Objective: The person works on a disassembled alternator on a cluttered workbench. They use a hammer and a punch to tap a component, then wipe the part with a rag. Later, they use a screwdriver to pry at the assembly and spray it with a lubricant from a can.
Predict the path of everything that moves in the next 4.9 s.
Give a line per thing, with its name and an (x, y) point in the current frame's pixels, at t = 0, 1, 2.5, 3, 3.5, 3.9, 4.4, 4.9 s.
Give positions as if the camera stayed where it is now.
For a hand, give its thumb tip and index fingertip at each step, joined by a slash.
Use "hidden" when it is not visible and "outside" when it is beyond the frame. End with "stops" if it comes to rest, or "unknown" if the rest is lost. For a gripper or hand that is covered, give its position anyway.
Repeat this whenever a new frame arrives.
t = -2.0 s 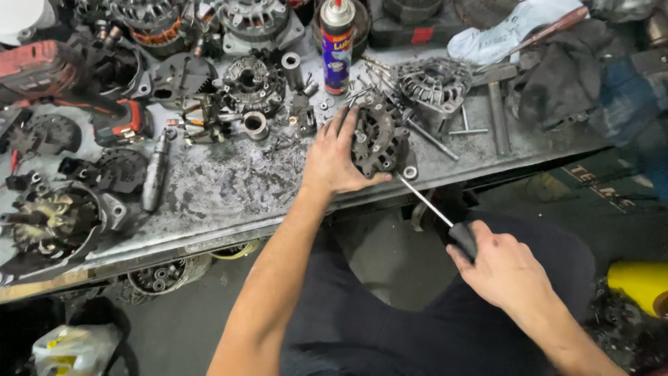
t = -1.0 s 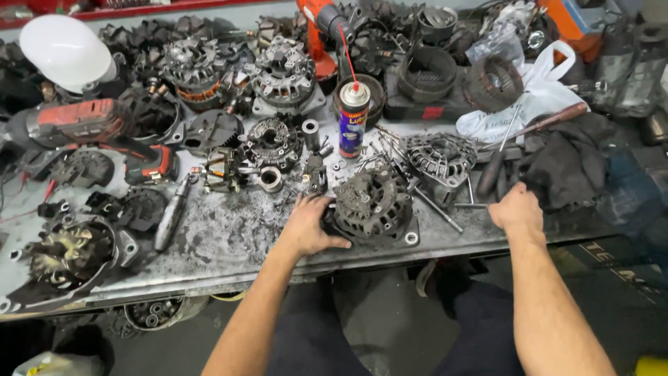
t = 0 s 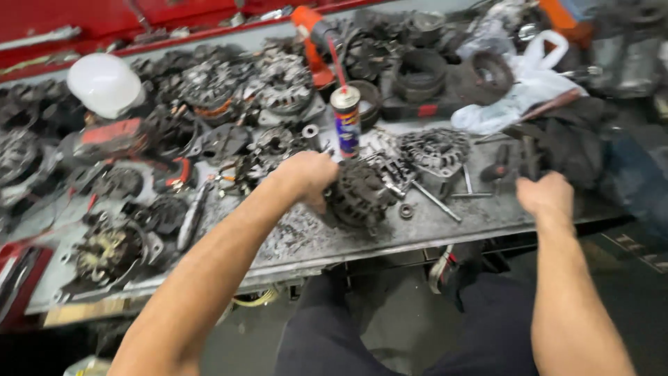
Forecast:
cross-peen hammer: (530, 157) (541, 121) (448, 164) (378, 272) (384, 243) (372, 263) (381, 255) (384, 234)
grimy alternator rear housing: (361, 193) (347, 190) (358, 190) (361, 188) stops
alternator front housing with rotor: (339, 207) (320, 198) hidden hidden hidden hidden hidden hidden
left hand: (314, 209)/(318, 184) (308, 206)/(306, 179) (361, 163)/(348, 163) (361, 153)/(350, 164) (367, 154)/(347, 169) (367, 155)/(350, 169) (369, 151)/(344, 164) (369, 154)/(344, 164)
right hand: (523, 183)/(539, 192) (516, 138)/(538, 145) (450, 198)/(475, 195) (417, 293)/(427, 276) (424, 268)/(437, 262) (427, 283)/(433, 272) (430, 280)/(432, 275) (415, 263)/(426, 261)

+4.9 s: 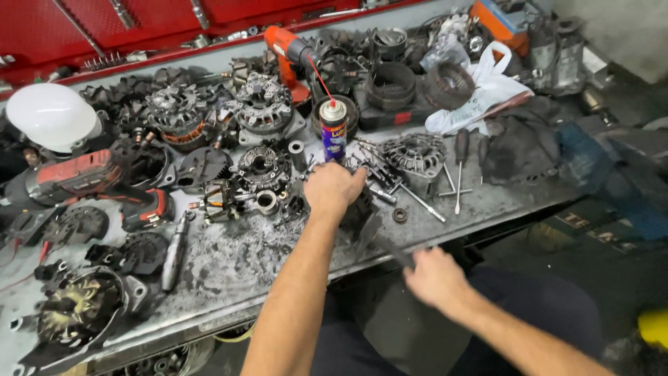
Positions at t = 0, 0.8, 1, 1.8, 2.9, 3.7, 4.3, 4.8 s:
cross-peen hammer: (390, 249) (391, 253) (375, 291) (389, 268) (381, 276) (367, 301) (385, 291) (409, 249)
left hand: (359, 172)/(333, 183) (359, 172)/(338, 184) (358, 171)/(339, 183) (360, 178)/(329, 183) (361, 185)/(333, 194) (365, 185)/(336, 186) stops
right hand: (413, 272)/(423, 269) (422, 266)/(429, 261) (410, 298)/(416, 288) (406, 291)/(419, 288) (415, 287)/(421, 277) (402, 319)/(409, 310) (410, 315)/(418, 300) (421, 279)/(431, 279)

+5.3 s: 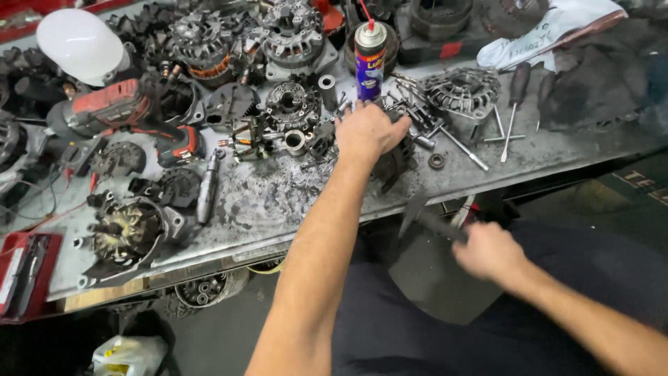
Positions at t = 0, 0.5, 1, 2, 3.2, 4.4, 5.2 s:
cross-peen hammer: (436, 223) (401, 272) (423, 218) (399, 278) (424, 230) (504, 137) (514, 89)
grimy alternator rear housing: (395, 155) (396, 154) (400, 160) (404, 164) (402, 162) (404, 153) (383, 139)
alternator front housing with rotor: hidden hidden hidden (387, 188) (382, 180) (384, 173) (359, 151)
left hand: (407, 119)/(364, 105) (408, 122)/(364, 111) (407, 120)/(366, 108) (407, 128)/(380, 127) (413, 127)/(383, 121) (398, 124)/(371, 107) (352, 152)/(348, 118)
right hand: (453, 252)/(466, 254) (443, 281)/(449, 261) (440, 245)/(459, 245) (440, 287)/(449, 274) (454, 249)/(462, 241) (515, 168)/(529, 168) (495, 95)/(525, 86)

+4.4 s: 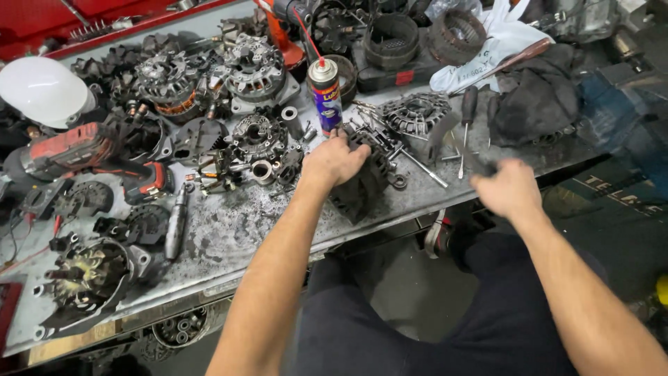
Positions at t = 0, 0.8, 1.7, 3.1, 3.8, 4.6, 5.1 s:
cross-peen hammer: (464, 154) (467, 110) (480, 124) stops
dark grey rag: (534, 101) (534, 101) (534, 101) (558, 52) (418, 138) (433, 122) (403, 172)
grimy alternator rear housing: (368, 175) (341, 174) (326, 173) stops
alternator front housing with rotor: (349, 196) (320, 179) (309, 175) (309, 175) (309, 175) (309, 175) hidden
left hand: (363, 148)/(338, 133) (320, 177)/(316, 145) (301, 180)/(301, 146) (318, 246)/(316, 231) (375, 118)/(385, 132) (343, 152)/(392, 115) (314, 151)/(330, 56)
right hand: (475, 182)/(489, 181) (448, 117)/(474, 108) (398, 167)/(408, 157) (561, 58)/(557, 53) (466, 159)/(422, 63) (413, 94)/(424, 90) (373, 125)/(365, 113)

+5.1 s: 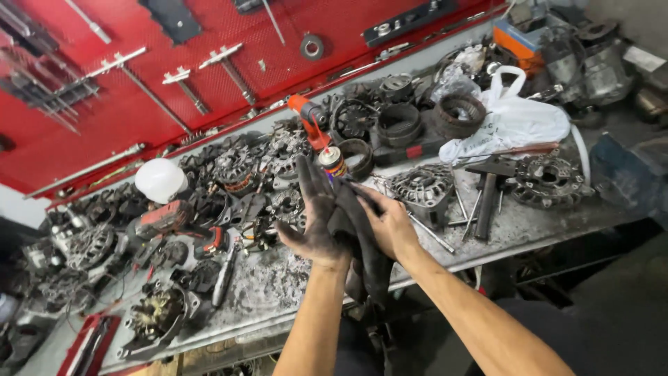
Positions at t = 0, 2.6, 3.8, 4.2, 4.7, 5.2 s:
dark grey rag: (360, 240) hidden (453, 143) (443, 181) stops

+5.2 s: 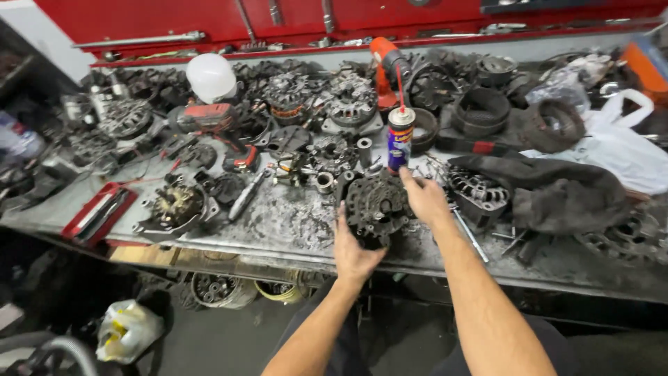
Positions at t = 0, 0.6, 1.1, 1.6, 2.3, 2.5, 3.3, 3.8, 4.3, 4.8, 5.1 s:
black-handled flat screwdriver: hidden hidden hidden hidden hidden hidden (538, 238) (528, 237) (578, 231) (519, 298) (391, 233)
dark grey rag: (558, 190) (558, 190) (558, 190) (558, 190) (558, 190) (580, 200) (599, 157) stops
grimy alternator rear housing: (377, 206) (395, 204) (287, 215) (258, 231) (264, 222) stops
alternator front housing with rotor: (350, 198) (360, 200) (368, 206) (381, 217) (381, 217) (381, 217) (384, 212) (382, 212) (376, 211) stops
left hand: (387, 250)/(342, 207) (404, 244)/(344, 195) (296, 233)/(255, 221) (272, 240)/(226, 237) (356, 225)/(347, 208) (391, 220)/(380, 187) (399, 230)/(385, 191) (397, 230)/(384, 189) (409, 230)/(398, 190) (415, 285)/(410, 278) (380, 232)/(391, 239)
right hand: (401, 172)/(407, 187) (421, 151)/(431, 176) (359, 168)/(368, 170) (405, 197)/(432, 203) (470, 217)/(481, 220) (509, 195)/(552, 185) (549, 220)/(572, 230) (524, 242)/(539, 245) (586, 234)/(581, 246) (518, 274)/(485, 288) (386, 299)/(402, 264)

